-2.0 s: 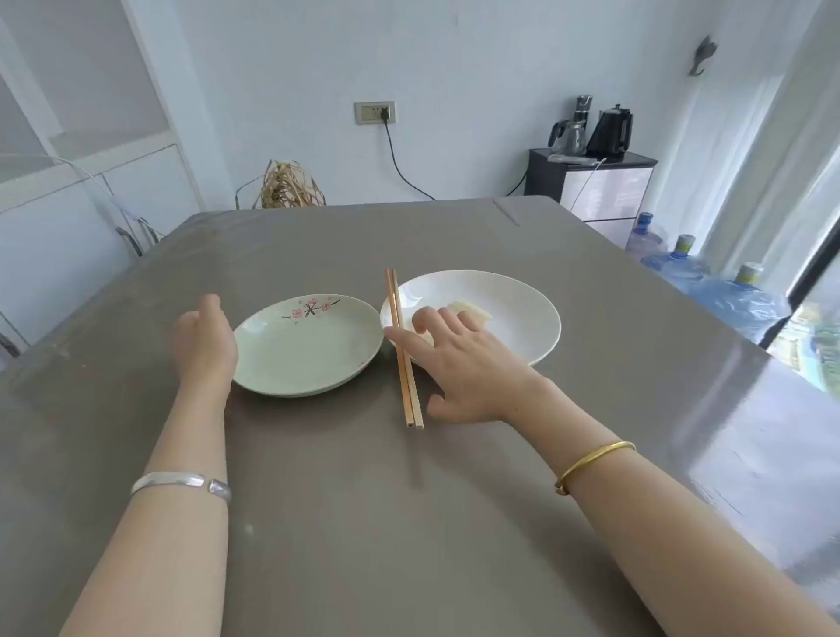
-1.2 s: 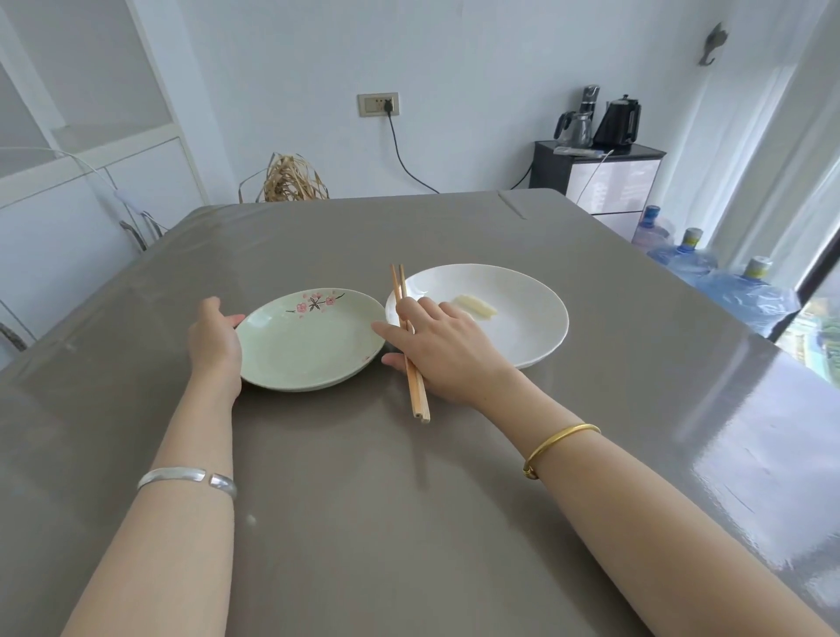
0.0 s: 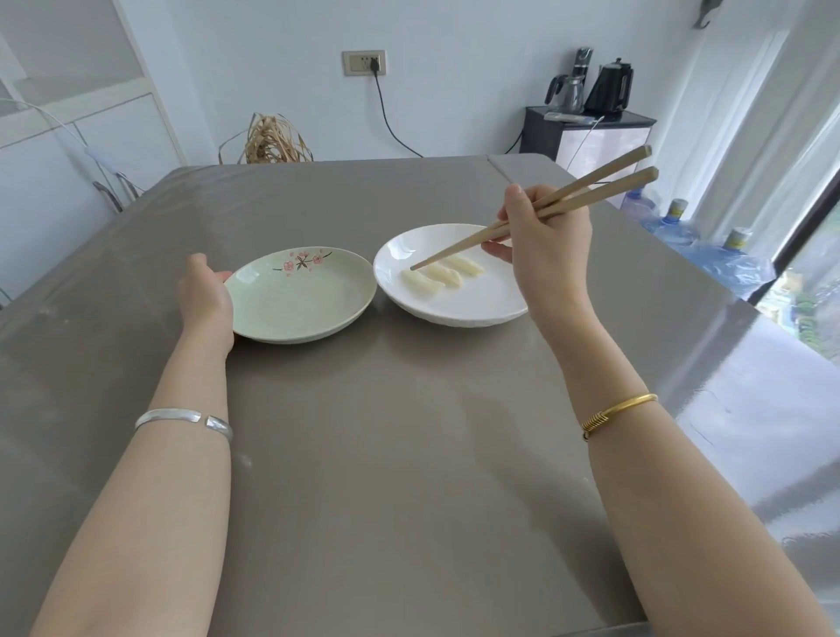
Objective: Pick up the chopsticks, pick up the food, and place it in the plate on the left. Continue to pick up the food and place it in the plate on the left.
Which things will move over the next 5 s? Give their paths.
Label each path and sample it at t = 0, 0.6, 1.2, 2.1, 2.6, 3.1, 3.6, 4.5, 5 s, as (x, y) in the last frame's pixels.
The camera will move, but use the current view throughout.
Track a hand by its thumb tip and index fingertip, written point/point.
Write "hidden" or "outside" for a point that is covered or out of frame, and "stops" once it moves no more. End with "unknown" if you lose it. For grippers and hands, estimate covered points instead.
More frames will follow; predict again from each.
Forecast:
pair of wooden chopsticks: (532, 214) (521, 225) (464, 191) (337, 234) (412, 187) (533, 198) (544, 213) (492, 181) (393, 206)
pale food strip: (423, 281) (423, 281) (347, 253) (274, 302) stops
pale food strip: (442, 273) (442, 273) (442, 273) (442, 273) (442, 273) (442, 273) (442, 273) (383, 248) (312, 267)
right hand: (515, 189)/(504, 217) (501, 209)/(485, 233) (443, 169)/(426, 198) (323, 206)/(318, 246) (396, 156)/(382, 186) (523, 176)/(505, 195) (534, 192)/(516, 214) (482, 159)/(466, 182) (387, 177)/(369, 206)

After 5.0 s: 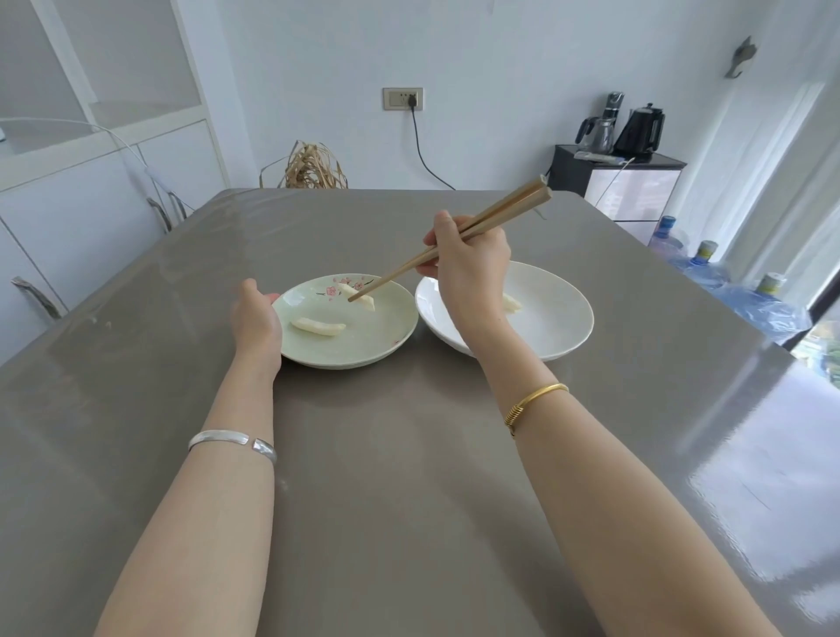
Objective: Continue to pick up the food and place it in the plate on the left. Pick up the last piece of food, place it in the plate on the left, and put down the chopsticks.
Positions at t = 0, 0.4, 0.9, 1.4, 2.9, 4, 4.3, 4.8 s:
pair of wooden chopsticks: (449, 244) (425, 258) (417, 262) (500, 231) (524, 230) (427, 261) (448, 248) (450, 271)
pale food strip: (357, 294) (343, 311) (336, 315) stops
pale food strip: (509, 302) (509, 302) (509, 302) (509, 302) (408, 270) (348, 308) stops
right hand: (442, 216)/(426, 243) (418, 234)/(402, 261) (411, 236)/(397, 264) (490, 205)/(476, 229) (513, 200)/(494, 228) (421, 231)/(407, 259) (440, 220)/(425, 252) (429, 243)/(433, 263)

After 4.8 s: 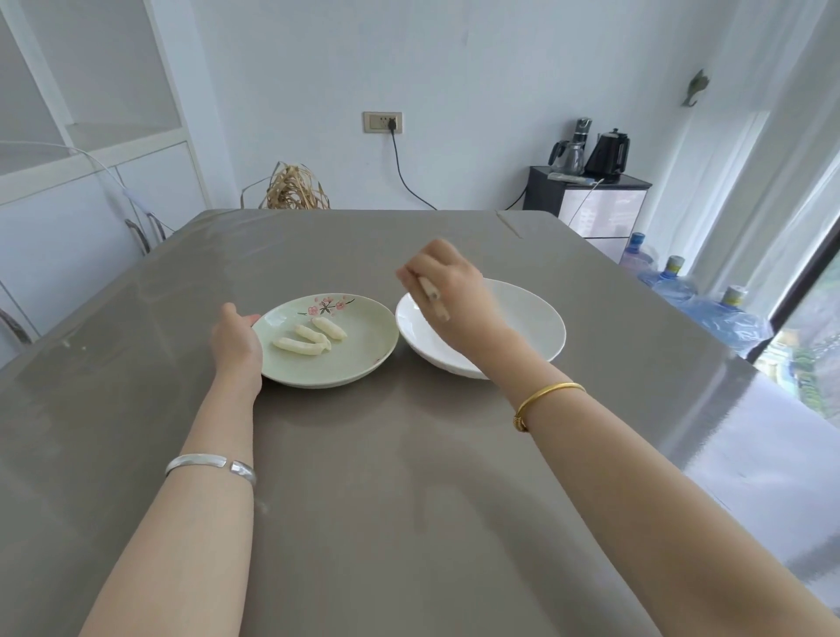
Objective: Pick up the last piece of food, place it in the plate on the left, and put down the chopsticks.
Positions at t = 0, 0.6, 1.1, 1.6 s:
pair of wooden chopsticks: (428, 290) (414, 339) (413, 348) (415, 348)
right hand: (407, 264)/(412, 283) (389, 330)/(409, 336) (399, 352)/(401, 333) (423, 349)/(406, 338)

